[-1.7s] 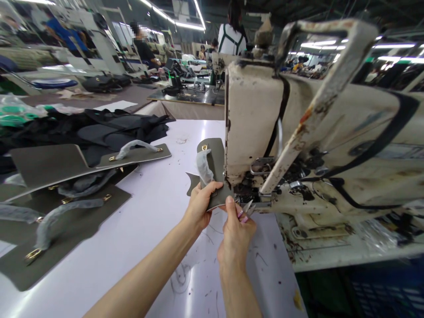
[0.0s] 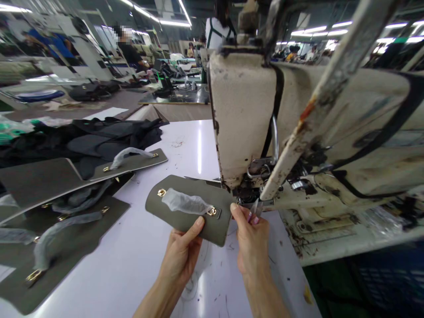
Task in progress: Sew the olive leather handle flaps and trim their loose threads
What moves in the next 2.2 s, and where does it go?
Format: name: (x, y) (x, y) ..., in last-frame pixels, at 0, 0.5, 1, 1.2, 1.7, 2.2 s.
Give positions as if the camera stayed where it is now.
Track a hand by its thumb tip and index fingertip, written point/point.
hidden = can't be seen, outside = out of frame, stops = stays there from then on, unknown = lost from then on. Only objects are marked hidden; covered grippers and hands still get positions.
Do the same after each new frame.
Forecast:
olive leather flap with wrapped handle: (189, 208) (187, 228) (191, 228) (191, 229) (182, 231) (180, 226)
pink thread snips: (255, 213) (258, 218) (260, 214) (259, 213) (262, 221) (261, 222)
left hand: (203, 217)/(201, 207) (212, 232)/(199, 220) (208, 269)/(212, 250) (220, 230)/(217, 200) (231, 214)/(232, 197) (234, 210)/(231, 198)
right hand: (234, 205)/(231, 215) (237, 211)/(235, 225) (238, 209)/(249, 228) (237, 209)/(243, 225) (238, 215)/(236, 224) (238, 217)/(234, 212)

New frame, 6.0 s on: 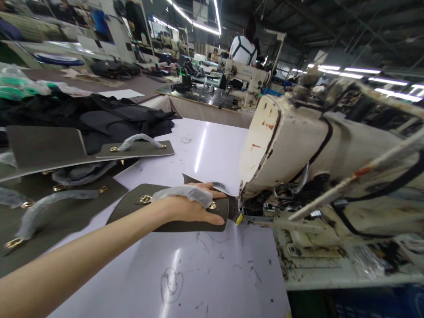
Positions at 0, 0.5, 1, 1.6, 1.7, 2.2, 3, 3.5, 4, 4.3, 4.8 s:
olive leather flap with wrapped handle: (174, 207) (127, 240) (145, 266) (151, 266) (151, 266) (141, 277) outside outside outside (104, 313) outside
curved olive leather flap: (202, 183) (179, 199) (171, 210) (171, 210) (171, 210) (171, 210) (159, 232) (163, 234) (165, 238) (169, 240) (169, 240)
pink thread snips: hidden hidden (268, 265) (218, 259) (217, 259) (224, 265) (197, 302) (189, 293) (184, 299) (214, 269) (212, 307)
left hand: (224, 219)/(225, 196) (189, 251)/(198, 216) (186, 281)/(202, 228) (187, 285)/(205, 232) (187, 284)/(204, 231) (181, 308)/(180, 256) outside outside outside outside outside

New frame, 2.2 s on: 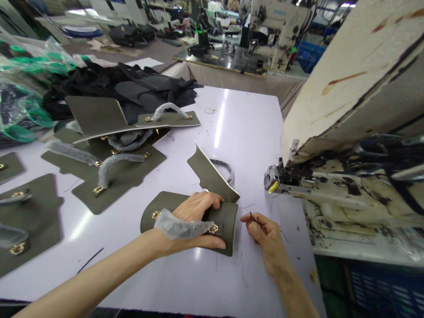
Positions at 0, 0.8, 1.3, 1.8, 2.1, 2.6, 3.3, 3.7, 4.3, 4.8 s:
olive leather flap with wrapped handle: (189, 222) (181, 252) (179, 256) (178, 256) (169, 240) (144, 261) outside outside outside outside
curved olive leather flap: (211, 175) (205, 187) (207, 190) (208, 193) stops
pink thread snips: (257, 223) (234, 246) (228, 238) (226, 242) (249, 224) (253, 251) (288, 310) outside (262, 315) (306, 282)
left hand: (223, 247)/(218, 211) (193, 296)/(206, 250) (192, 299)/(203, 256) (189, 299)/(202, 256) (207, 287)/(205, 269) (205, 290)/(206, 287) (158, 309)/(208, 283) unknown
right hand: (249, 223)/(242, 223) (230, 231)/(224, 252) (227, 232)/(229, 251) (223, 241)/(230, 255) (242, 226)/(233, 235) (226, 267)/(222, 241) (244, 310)/(239, 269) outside/(253, 291) (268, 296)/(254, 309) (275, 273)/(273, 268)

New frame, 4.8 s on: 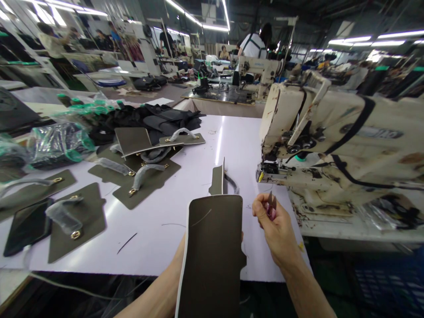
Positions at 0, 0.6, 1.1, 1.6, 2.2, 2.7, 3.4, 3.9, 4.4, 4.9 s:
olive leather flap with wrapped handle: (212, 254) (213, 250) (215, 247) (189, 218) (215, 184) (223, 153) stops
curved olive leather flap: (218, 180) (218, 180) (218, 180) (218, 180) (237, 166) (249, 135) stops
pink thread snips: (271, 207) (256, 211) (257, 210) (264, 225) (260, 212) (278, 197) (269, 217) (261, 222) (261, 222) (277, 202)
left hand: (222, 223)/(230, 229) (220, 219)/(230, 224) (221, 219)/(229, 227) (212, 205)/(212, 191) (235, 190)/(241, 175) (241, 151)/(240, 146) (260, 153)/(266, 164) (251, 169)/(252, 162) (250, 167)/(250, 172) (256, 165)/(253, 167)
right hand: (254, 203)/(255, 206) (251, 214)/(249, 205) (251, 211)/(249, 208) (252, 219)/(253, 220) (250, 202)/(255, 200) (270, 191)/(270, 188) (257, 210)/(258, 214) (248, 215)/(251, 220) (248, 217)/(251, 221) (260, 196)/(263, 199)

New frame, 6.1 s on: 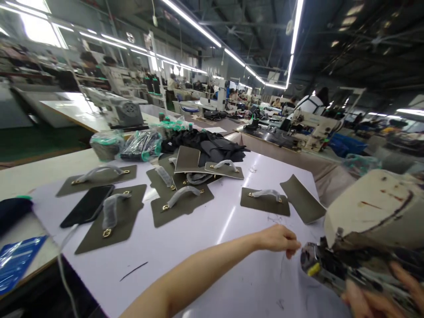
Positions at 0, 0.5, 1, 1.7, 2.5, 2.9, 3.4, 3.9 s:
olive leather flap with wrapped handle: (224, 170) (223, 169) (247, 175) (246, 268) (270, 227) (278, 222) stops
pink thread snips: hidden hidden hidden outside (341, 307) (341, 285) stops
left hand: (301, 248)/(293, 255) (249, 177)/(247, 172) (252, 165)/(250, 165) (249, 264)/(259, 273) (282, 236)/(277, 230) (292, 226)/(288, 221) stops

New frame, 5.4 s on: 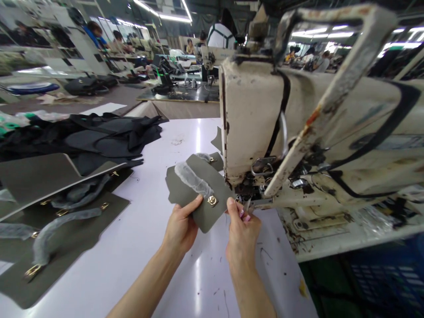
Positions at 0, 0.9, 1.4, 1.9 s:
olive leather flap with wrapped handle: (199, 190) (191, 230) (208, 220) (203, 222)
pink thread snips: (246, 210) (260, 215) (257, 211) (263, 221)
left hand: (202, 198)/(199, 189) (214, 224)/(211, 223) (211, 263)/(216, 278) (225, 215)/(227, 187)
right hand: (231, 200)/(228, 216) (240, 210)/(249, 228) (239, 205)/(246, 222) (248, 213)/(256, 233)

